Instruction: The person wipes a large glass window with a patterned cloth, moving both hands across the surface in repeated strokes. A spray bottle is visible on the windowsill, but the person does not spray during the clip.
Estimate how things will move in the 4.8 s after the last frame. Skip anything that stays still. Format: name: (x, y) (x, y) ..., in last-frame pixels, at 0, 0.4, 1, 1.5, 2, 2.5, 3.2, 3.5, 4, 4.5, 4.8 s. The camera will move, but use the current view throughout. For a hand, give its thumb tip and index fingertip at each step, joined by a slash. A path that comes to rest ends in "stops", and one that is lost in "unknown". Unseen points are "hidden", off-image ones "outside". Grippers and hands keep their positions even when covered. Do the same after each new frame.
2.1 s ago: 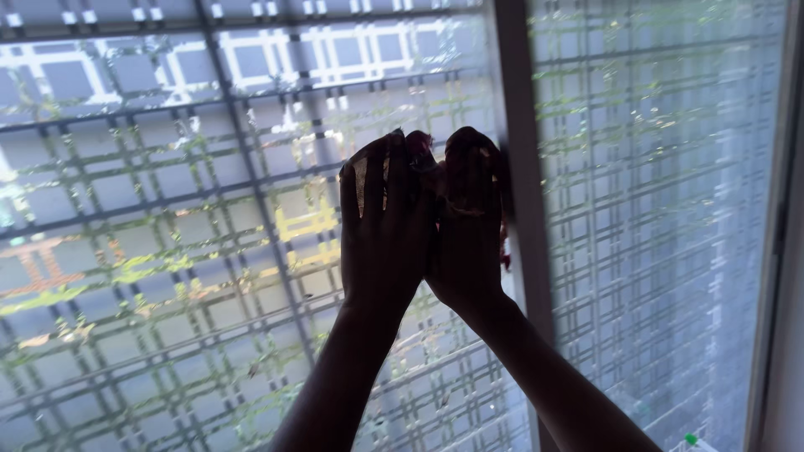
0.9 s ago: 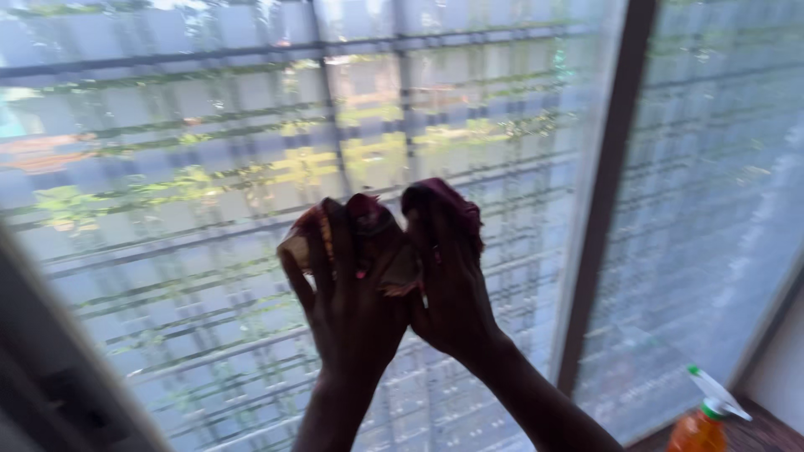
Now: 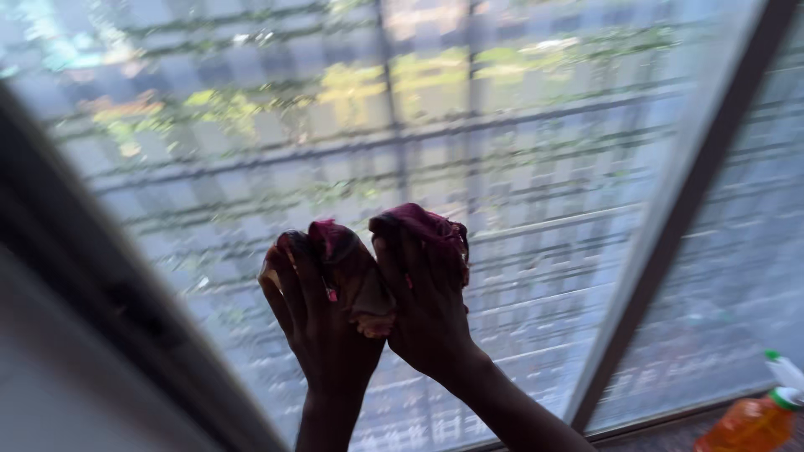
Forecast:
pink and maroon patterned cloth: (367, 257) (300, 306) (496, 321) (532, 344) (391, 415) outside (514, 422) (506, 424) outside outside (437, 441)
left hand: (382, 283)/(336, 240) (309, 331)/(246, 304) (490, 335)/(480, 317) (524, 356)/(518, 346) (369, 409)/(348, 406) outside (515, 429)/(505, 413) (499, 432)/(490, 414) outside outside/(344, 451) (432, 442)/(421, 441)
right hand: (384, 296)/(382, 240) (315, 340)/(282, 303) (494, 338)/(522, 302) (529, 358)/(560, 331) (409, 431)/(415, 400) outside/(359, 440) (541, 418)/(550, 411) (530, 417)/(540, 407) outside/(401, 439) outside/(385, 442) (453, 433)/(463, 426)

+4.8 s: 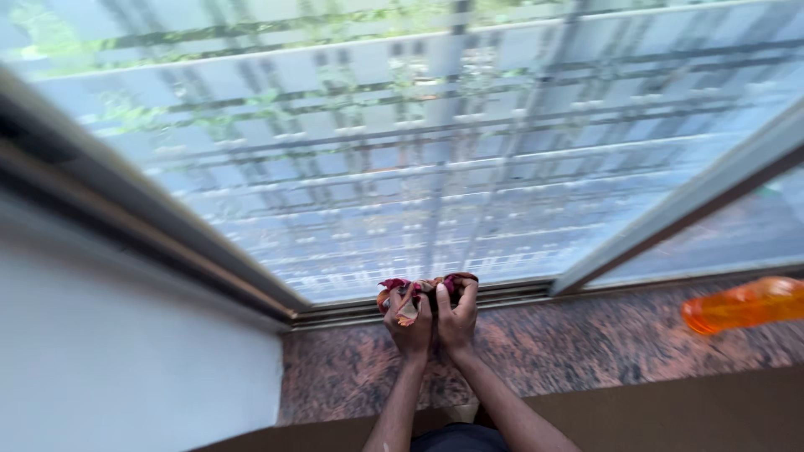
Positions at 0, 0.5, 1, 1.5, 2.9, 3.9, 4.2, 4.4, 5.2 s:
pink and maroon patterned cloth: (426, 291) (504, 280) (390, 298) (344, 307) (341, 303) (516, 281) (501, 280) (438, 276) (357, 274)
left hand: (421, 292)/(409, 290) (502, 282)/(495, 272) (377, 298)/(370, 295) (327, 306)/(316, 299) (322, 306)/(316, 297) (517, 281)/(507, 277) (489, 276)/(480, 267) (423, 275)/(408, 265) (346, 277)/(333, 266)
right hand: (442, 286)/(453, 281) (528, 272)/(539, 272) (410, 291)/(423, 289) (361, 311)/(367, 298) (368, 315)/(373, 289) (546, 281)/(551, 272) (515, 280)/(540, 269) (446, 287)/(478, 264) (369, 289)/(382, 264)

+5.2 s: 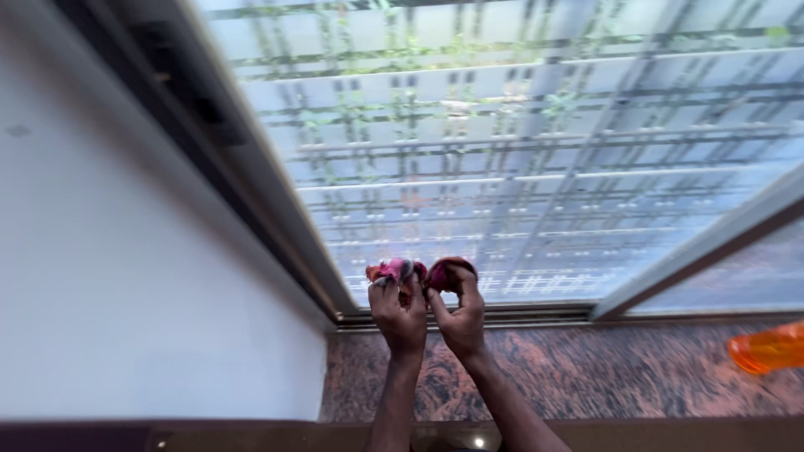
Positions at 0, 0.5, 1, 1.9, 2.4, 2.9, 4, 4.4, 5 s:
pink and maroon patterned cloth: (422, 274) (587, 283) (519, 280) (454, 275) (591, 271) (511, 271) (570, 265) (567, 274) (401, 280)
left hand: (413, 276)/(402, 265) (580, 290)/(577, 275) (509, 276)/(496, 268) (438, 276)/(428, 268) (584, 288)/(578, 267) (491, 268)/(484, 263) (556, 276)/(542, 263) (557, 282)/(549, 269) (383, 281)/(356, 270)
right hand: (431, 290)/(444, 266) (604, 284)/(620, 273) (533, 281)/(551, 268) (458, 286)/(480, 266) (611, 274)/(636, 261) (522, 274)/(543, 252) (580, 259)/(628, 242) (576, 275)/(619, 256) (405, 299)/(427, 260)

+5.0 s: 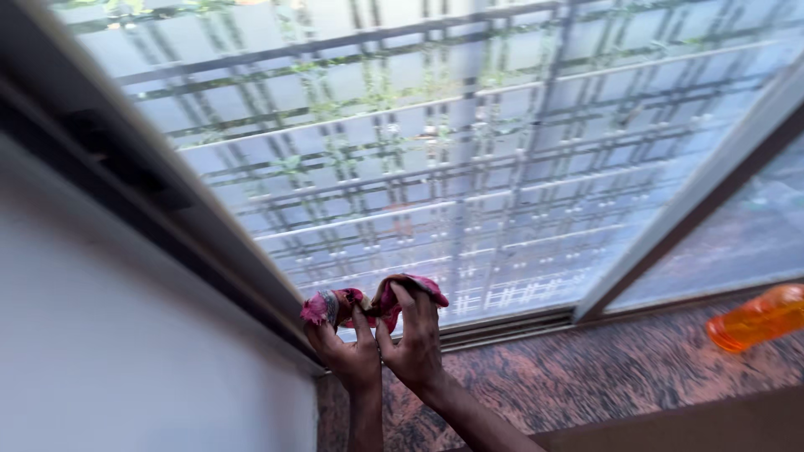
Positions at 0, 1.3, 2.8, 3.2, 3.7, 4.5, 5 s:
pink and maroon patterned cloth: (373, 304) (564, 255) (494, 276) (563, 264) (473, 281) (401, 300) (563, 266)
left hand: (357, 306)/(328, 298) (568, 266)/(551, 248) (502, 280)/(478, 273) (567, 276)/(553, 260) (459, 283)/(431, 273) (385, 296)/(376, 296) (551, 273)/(557, 263)
right hand: (379, 322)/(396, 280) (578, 263)/(616, 241) (509, 280)/(542, 256) (579, 265)/(610, 245) (491, 282)/(516, 265) (432, 290)/(434, 281) (593, 254)/(604, 256)

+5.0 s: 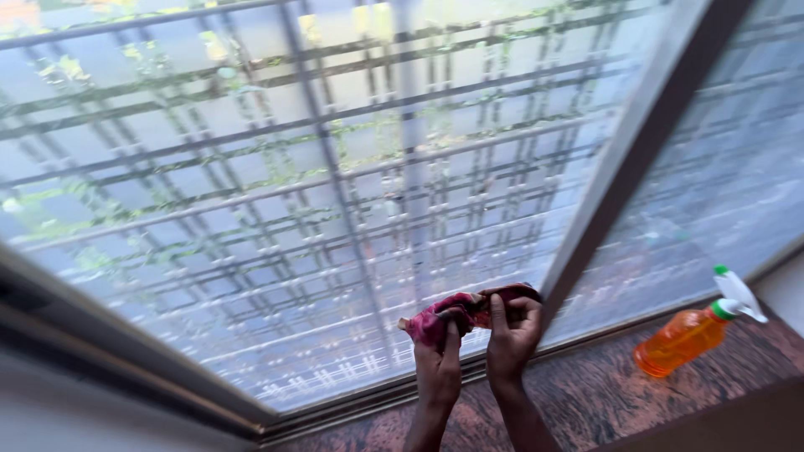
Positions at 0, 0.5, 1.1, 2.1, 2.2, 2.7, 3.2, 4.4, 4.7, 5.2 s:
pink and maroon patterned cloth: (470, 311) (435, 322) (244, 382) (470, 323) (472, 322) (436, 287) outside hidden hidden outside
left hand: (455, 321)/(461, 310) (423, 325)/(421, 313) (236, 382)/(226, 376) (488, 335)/(477, 314) (491, 339)/(476, 322) (445, 296)/(417, 273) outside unknown
right hand: (498, 296)/(509, 297) (445, 320)/(460, 309) (266, 396)/(262, 375) (489, 319)/(495, 310) (493, 320)/(498, 312) (456, 284)/(484, 261) outside unknown

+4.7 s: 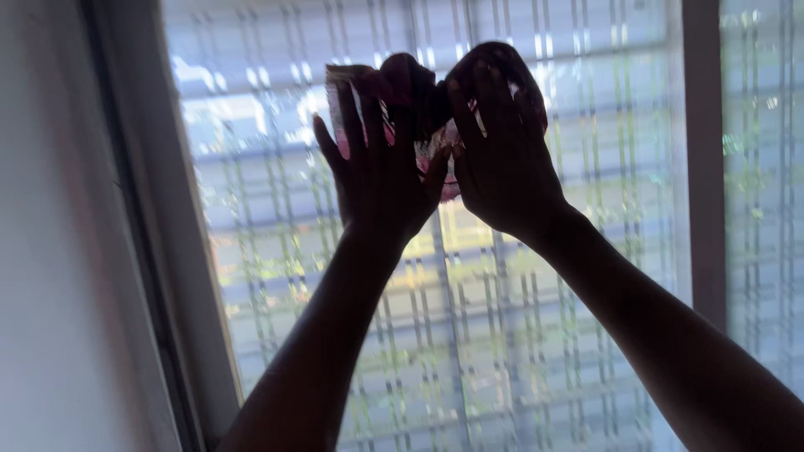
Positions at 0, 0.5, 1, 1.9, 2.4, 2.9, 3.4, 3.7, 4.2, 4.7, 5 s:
pink and maroon patterned cloth: (435, 110) (437, 259) (380, 141) (271, 28) (247, 202) (265, 105) outside outside outside outside outside
left hand: (447, 146)/(401, 82) (448, 302)/(401, 245) (392, 184)/(340, 125) (271, 72)/outside (198, 219)/(197, 195) (251, 103)/(218, 58) (269, 34)/outside (355, 8)/outside (559, 5)/outside (543, 12)/outside (454, 12)/outside
right hand: (454, 146)/(455, 84) (458, 305)/(458, 248) (403, 183)/(393, 119) (291, 73)/(258, 5) (276, 229)/(235, 183) (271, 144)/(248, 79) (289, 49)/outside (366, 23)/outside (556, 36)/outside (543, 9)/outside (456, 8)/outside

